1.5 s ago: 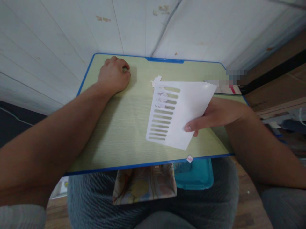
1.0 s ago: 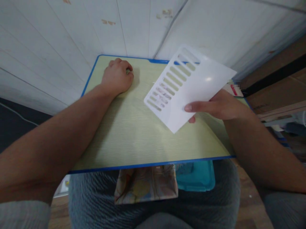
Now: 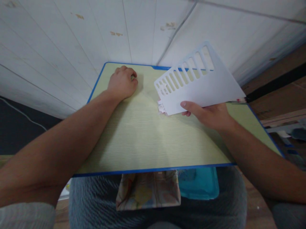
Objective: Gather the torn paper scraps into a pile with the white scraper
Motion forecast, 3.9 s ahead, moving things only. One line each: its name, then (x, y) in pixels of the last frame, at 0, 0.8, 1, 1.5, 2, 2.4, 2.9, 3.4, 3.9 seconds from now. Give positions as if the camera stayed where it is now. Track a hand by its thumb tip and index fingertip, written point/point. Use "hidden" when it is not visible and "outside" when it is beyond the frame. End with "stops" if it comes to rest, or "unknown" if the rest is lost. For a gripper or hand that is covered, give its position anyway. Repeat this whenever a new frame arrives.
white slotted plastic scraper: (199, 83) (200, 80) (198, 81) (197, 84) (195, 86) (190, 90) (190, 92) (184, 99) (177, 111)
right hand: (176, 102)/(187, 109) (175, 102)/(185, 109) (174, 102)/(183, 108) (173, 106)/(185, 113) (173, 108)/(185, 115) (169, 113)/(182, 118) (170, 117)/(183, 123) (171, 124)/(179, 126) (169, 138)/(175, 139)

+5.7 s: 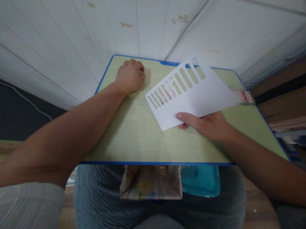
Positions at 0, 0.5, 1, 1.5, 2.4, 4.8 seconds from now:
white slotted plastic scraper: (190, 94) (179, 106) (174, 113) (171, 120) (225, 73) (217, 78)
right hand: (170, 117)/(181, 124) (169, 131)/(179, 135) (170, 134)/(174, 141) (170, 143)/(177, 152) (192, 92)/(203, 102) (187, 104)/(195, 114)

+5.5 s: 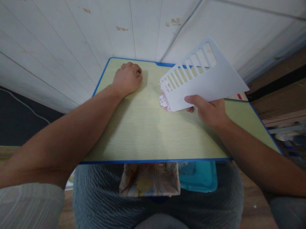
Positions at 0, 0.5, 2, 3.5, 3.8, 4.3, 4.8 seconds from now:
white slotted plastic scraper: (202, 80) (198, 84) (196, 84) (188, 89) (199, 80) (180, 95) (199, 76)
right hand: (181, 99)/(191, 106) (176, 105)/(187, 111) (174, 104)/(187, 111) (175, 112)/(185, 116) (178, 99)/(190, 105) (173, 115)/(176, 111) (175, 95)/(185, 104)

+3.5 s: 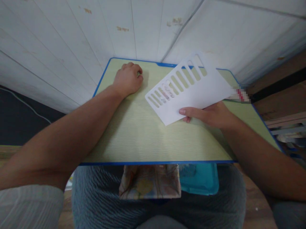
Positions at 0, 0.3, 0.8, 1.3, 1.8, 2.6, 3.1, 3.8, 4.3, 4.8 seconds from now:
white slotted plastic scraper: (190, 90) (201, 80) (182, 95) (201, 77) (190, 81) (183, 93) (181, 102) (172, 125) (168, 131) (223, 67)
right hand: (176, 113)/(187, 117) (180, 100)/(191, 106) (174, 116)/(178, 112) (176, 96)/(186, 105) (171, 100)/(181, 111) (171, 116)/(179, 117) (177, 117)/(179, 106) (176, 141)/(173, 133) (175, 147)/(160, 132) (188, 95)/(197, 102)

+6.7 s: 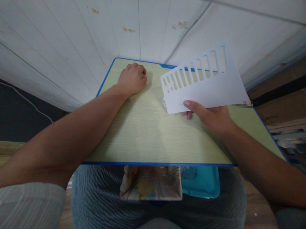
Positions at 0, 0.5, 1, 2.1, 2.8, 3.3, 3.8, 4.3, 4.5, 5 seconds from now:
white slotted plastic scraper: (205, 83) (203, 84) (217, 77) (195, 93) (187, 99) (180, 110) (172, 129) (168, 137) (171, 129) (215, 75)
right hand: (180, 101)/(188, 112) (177, 103)/(187, 113) (187, 97)/(201, 109) (180, 109)/(187, 110) (180, 114)/(181, 102) (178, 123)/(178, 113) (177, 146)/(165, 125) (178, 155)/(163, 142) (177, 148)/(168, 131) (188, 90)/(195, 101)

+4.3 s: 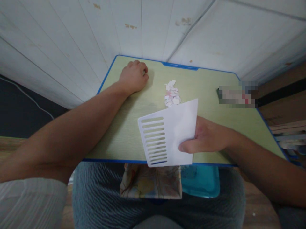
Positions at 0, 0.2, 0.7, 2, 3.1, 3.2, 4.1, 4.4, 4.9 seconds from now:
white slotted plastic scraper: (169, 135) (172, 128) (218, 73) (213, 77) (202, 83) (202, 83) (207, 81) (210, 77) (206, 79)
right hand: (179, 154)/(164, 140) (178, 147)/(169, 130) (190, 89)/(197, 100) (185, 94)/(194, 103) (179, 102)/(188, 113) (178, 102)/(188, 112) (182, 98)/(190, 107) (183, 96)/(189, 105) (179, 98)/(187, 107)

